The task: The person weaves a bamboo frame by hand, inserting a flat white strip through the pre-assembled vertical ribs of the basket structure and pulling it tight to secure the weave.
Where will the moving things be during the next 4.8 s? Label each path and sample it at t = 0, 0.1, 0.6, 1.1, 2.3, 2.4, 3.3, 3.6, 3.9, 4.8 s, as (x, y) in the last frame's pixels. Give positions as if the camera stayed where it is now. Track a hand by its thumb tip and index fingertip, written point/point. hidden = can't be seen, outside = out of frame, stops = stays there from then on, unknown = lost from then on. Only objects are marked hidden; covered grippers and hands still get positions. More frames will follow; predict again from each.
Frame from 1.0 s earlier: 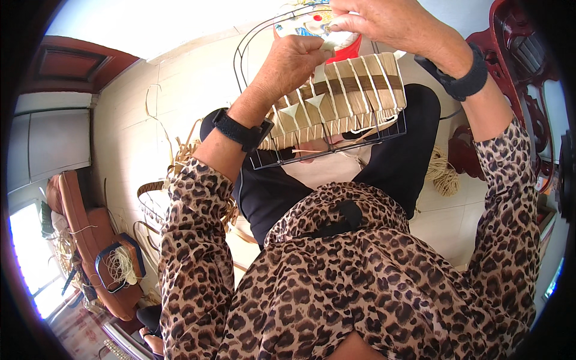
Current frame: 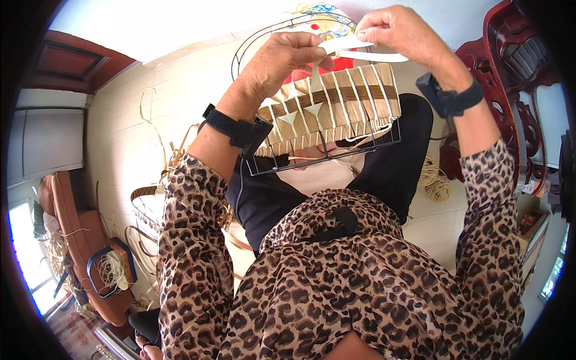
flat white weaving strip: (340, 44) (337, 49) (336, 37) (333, 67) (329, 77) (330, 77) (316, 76) (320, 62) (321, 52) (312, 50)
left hand: (329, 44)/(336, 50) (326, 41)/(334, 46) (327, 38)/(323, 40) (316, 40)/(320, 42) (342, 107)/(338, 82) (339, 105)/(336, 82) (310, 79)/(310, 56) (307, 81)/(308, 48) (326, 94)/(341, 57) (333, 110)/(327, 106)
right hand: (366, 45)/(372, 50) (365, 41)/(369, 42) (355, 43)/(368, 45) (353, 69)/(355, 70) (357, 106)/(343, 98) (357, 107)/(340, 98) (327, 61)/(324, 46) (326, 57)/(341, 63) (326, 68)/(336, 83) (323, 59)/(328, 60)

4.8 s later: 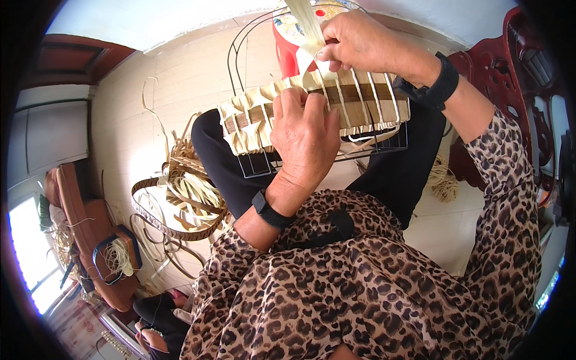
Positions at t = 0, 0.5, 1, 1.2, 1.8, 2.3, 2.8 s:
flat white weaving strip: (312, 40) (315, 45) (316, 54) (313, 52) (312, 42) (312, 47) (334, 106)
left hand: (336, 105)/(329, 100) (336, 102)/(328, 98) (334, 97)/(329, 98) (331, 96)/(326, 96) (338, 111)/(340, 98) (335, 115)/(339, 98) (337, 169)/(347, 155)
right hand: (325, 50)/(331, 51) (330, 66)/(339, 62) (326, 65)/(337, 55) (327, 66)/(339, 53) (328, 65)/(335, 58) (333, 64)/(344, 57) (328, 58)/(335, 39)

